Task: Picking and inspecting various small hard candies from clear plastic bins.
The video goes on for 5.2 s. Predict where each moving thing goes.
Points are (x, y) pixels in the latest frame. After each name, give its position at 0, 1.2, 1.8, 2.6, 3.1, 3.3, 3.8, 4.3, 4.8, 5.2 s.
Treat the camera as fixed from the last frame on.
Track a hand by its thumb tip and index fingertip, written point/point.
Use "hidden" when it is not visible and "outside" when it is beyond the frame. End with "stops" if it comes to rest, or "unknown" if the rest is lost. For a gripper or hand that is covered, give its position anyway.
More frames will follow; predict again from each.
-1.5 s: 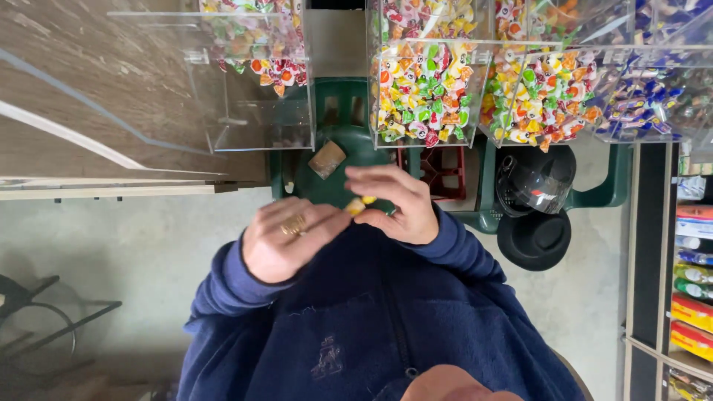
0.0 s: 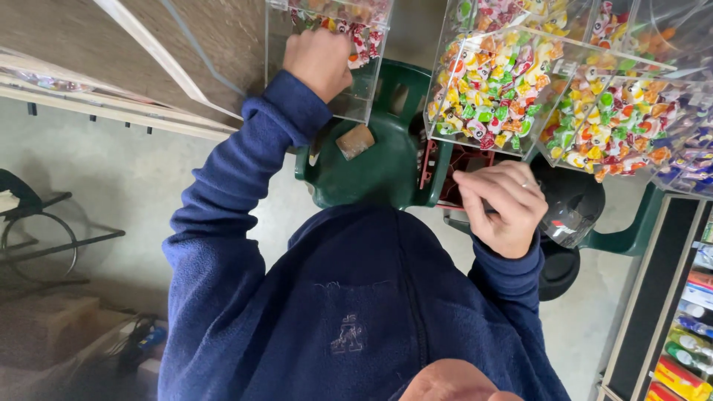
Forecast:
dark red wrapped candy: hidden hidden hidden (438, 218) (688, 162) (686, 152) hidden hidden hidden hidden
red and white wrapped candy: hidden hidden hidden (331, 69) (331, 69) (331, 69) (331, 69) (331, 69) (331, 69) (359, 105)
left hand: (340, 66)/(335, 61) (346, 66)/(361, 46) (361, 63)/(362, 57) (420, 214)/(448, 201) (408, 195)/(418, 181) (393, 191)/(400, 179) (384, 189)/(390, 176) (392, 184)/(400, 175) (370, 166)/(378, 157) (306, 57)/(310, 48)
right hand: (466, 176)/(465, 170) (525, 84)/(524, 77) (503, 170)/(505, 157) (428, 223)/(436, 201) (681, 161)/(703, 162) (675, 130)/(692, 136) (682, 202)/(687, 192) (628, 193)/(642, 175) (586, 169)/(617, 130) (575, 185)/(600, 141)

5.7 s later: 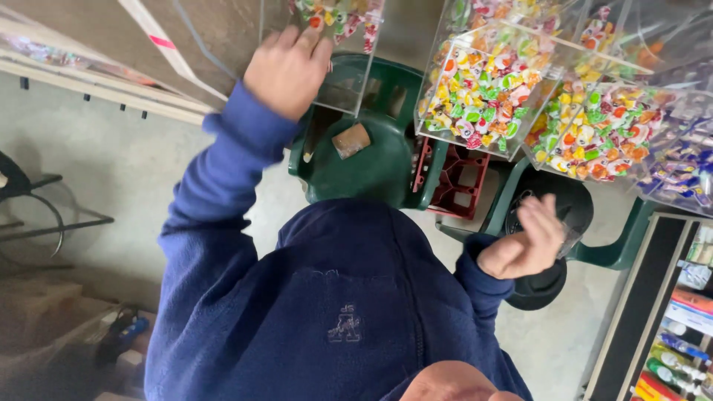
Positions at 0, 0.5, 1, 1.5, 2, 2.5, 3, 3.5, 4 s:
red and white wrapped candy: (390, 150) (423, 194) (523, 68) (515, 64) stops
orange wrapped candy: (316, 21) (316, 21) (316, 21) (316, 21) (365, 88) (438, 189) (638, 156) hidden hidden
green wrapped candy: hidden hidden hidden hidden hidden (371, 28) (371, 28) (371, 28) outside
left hand: (325, 71)/(326, 58) (394, 210)/(408, 190) (378, 200)/(383, 184) (333, 66)/(338, 52) (320, 37)/(321, 24) (385, 185)/(403, 180) (385, 203)/(391, 191) (358, 170)/(360, 162) (311, 27)/(309, 18)
right hand: (508, 235)/(523, 203) (428, 196)/(438, 187) (525, 99)/(526, 88) (490, 142)/(495, 132) (475, 188)/(482, 183) (443, 225)/(454, 196) (617, 161)/(632, 166) (607, 129)/(609, 124) (527, 184)/(531, 181)

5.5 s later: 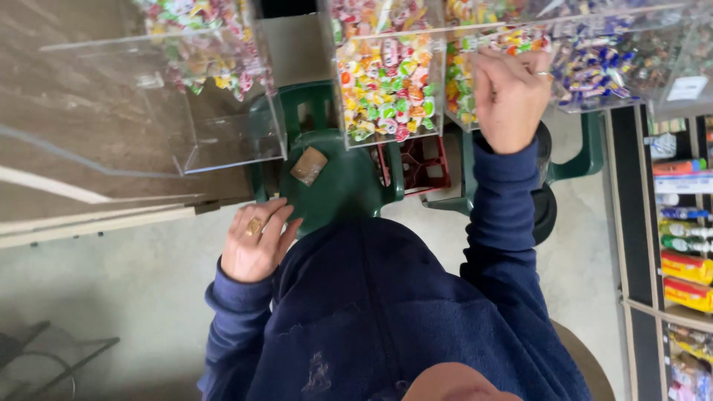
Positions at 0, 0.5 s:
left hand: (294, 216)/(287, 204) (214, 96)/(214, 79)
right hand: (487, 70)/(481, 60) (453, 162)/(455, 150)

